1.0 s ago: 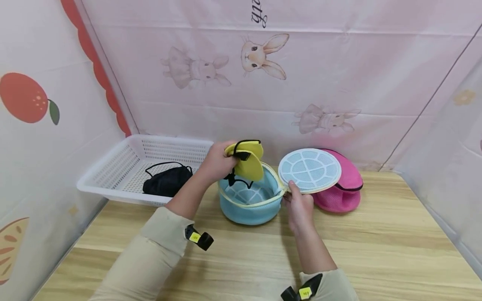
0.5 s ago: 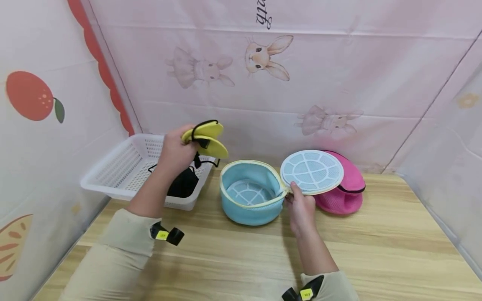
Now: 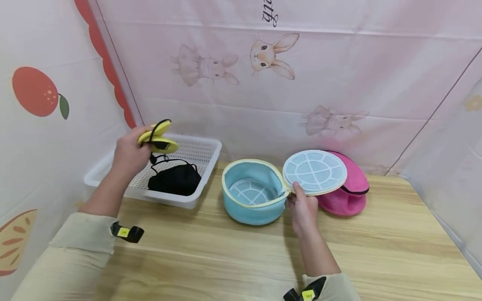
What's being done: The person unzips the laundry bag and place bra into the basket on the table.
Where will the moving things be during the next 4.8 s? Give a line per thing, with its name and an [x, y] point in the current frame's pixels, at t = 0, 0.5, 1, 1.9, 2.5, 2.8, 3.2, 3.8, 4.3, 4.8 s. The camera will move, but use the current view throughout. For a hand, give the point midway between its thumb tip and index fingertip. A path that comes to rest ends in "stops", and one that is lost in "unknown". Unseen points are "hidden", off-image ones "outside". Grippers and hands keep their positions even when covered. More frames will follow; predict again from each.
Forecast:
yellow bra with black straps: [158, 139] [146, 164] [150, 167] [154, 166] [144, 168] stops
light blue mesh laundry bag: [255, 193] [254, 192] [250, 192] [237, 197] [236, 197] [239, 196] [227, 191] [229, 193] [228, 193] [230, 189]
pink mesh laundry bag: [348, 187] [348, 187] [348, 187] [348, 187] [348, 187] [348, 187] [348, 187] [334, 179] [334, 182] [334, 192]
left hand: [151, 136] [135, 159] [147, 159] [158, 160] [198, 164] [235, 194] [262, 210] [284, 201] [276, 198] [272, 194]
right hand: [291, 181] [291, 181] [286, 180] [270, 181] [268, 197] [280, 190] [313, 176] [327, 177] [336, 182] [347, 196]

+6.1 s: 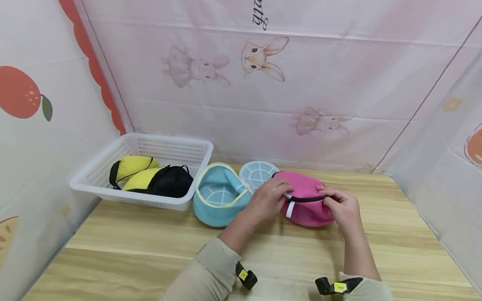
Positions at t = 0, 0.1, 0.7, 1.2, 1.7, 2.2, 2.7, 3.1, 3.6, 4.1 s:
right hand: [317, 195] [318, 194] [295, 191] [287, 198] [286, 198] [286, 194] [292, 191] [297, 191] [304, 190] [299, 191]

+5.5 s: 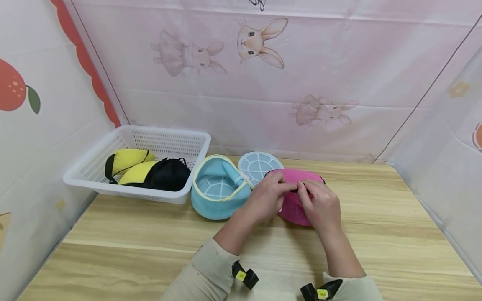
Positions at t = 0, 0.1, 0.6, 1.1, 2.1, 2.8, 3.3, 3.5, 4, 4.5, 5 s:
left hand: [287, 189] [287, 189] [288, 188] [287, 188] [292, 190] [289, 188] [286, 184] [284, 182] [282, 180] [280, 180] [286, 184]
right hand: [297, 185] [296, 185] [301, 184] [306, 183] [296, 184] [307, 180] [308, 179] [308, 179] [308, 179] [307, 179] [302, 179]

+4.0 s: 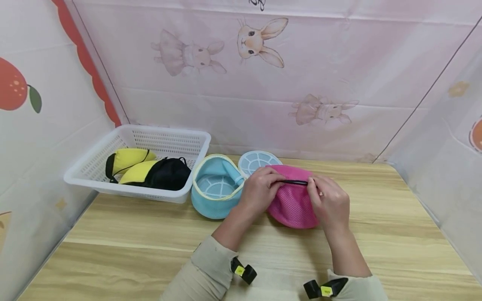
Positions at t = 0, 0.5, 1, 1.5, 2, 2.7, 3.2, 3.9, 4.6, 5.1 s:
pink mesh laundry bag: [294, 197] [293, 198] [294, 199] [291, 202] [291, 203] [291, 203] [290, 204] stops
left hand: [281, 180] [280, 180] [286, 184] [290, 186] [290, 186] [287, 185] [290, 188] [288, 185] [284, 183] [290, 188]
right hand: [307, 179] [307, 179] [302, 179] [292, 183] stops

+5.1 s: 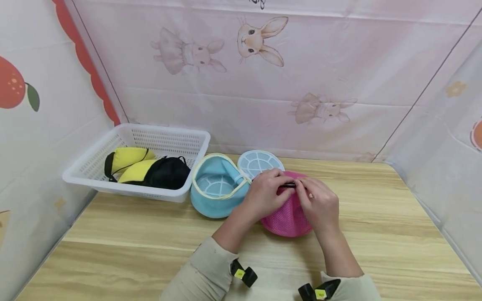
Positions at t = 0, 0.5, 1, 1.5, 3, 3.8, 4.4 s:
pink mesh laundry bag: [288, 205] [290, 205] [297, 202] [298, 202] [291, 206] [290, 208] [287, 207]
left hand: [290, 186] [290, 184] [301, 177] [300, 177] [294, 185] [289, 184] [286, 179]
right hand: [294, 181] [290, 183] [301, 178] [303, 179] [297, 182] [298, 182] [302, 181]

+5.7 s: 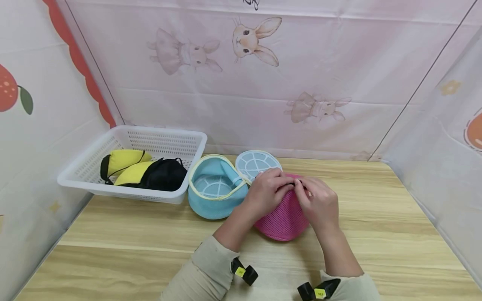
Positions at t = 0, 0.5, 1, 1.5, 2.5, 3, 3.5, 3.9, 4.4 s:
left hand: [290, 184] [288, 181] [283, 175] [286, 177] [290, 182] [288, 179] [284, 176] [290, 180] [293, 181]
right hand: [294, 181] [301, 179] [305, 176] [300, 177] [297, 178] [302, 177] [305, 176] [298, 178] [296, 179]

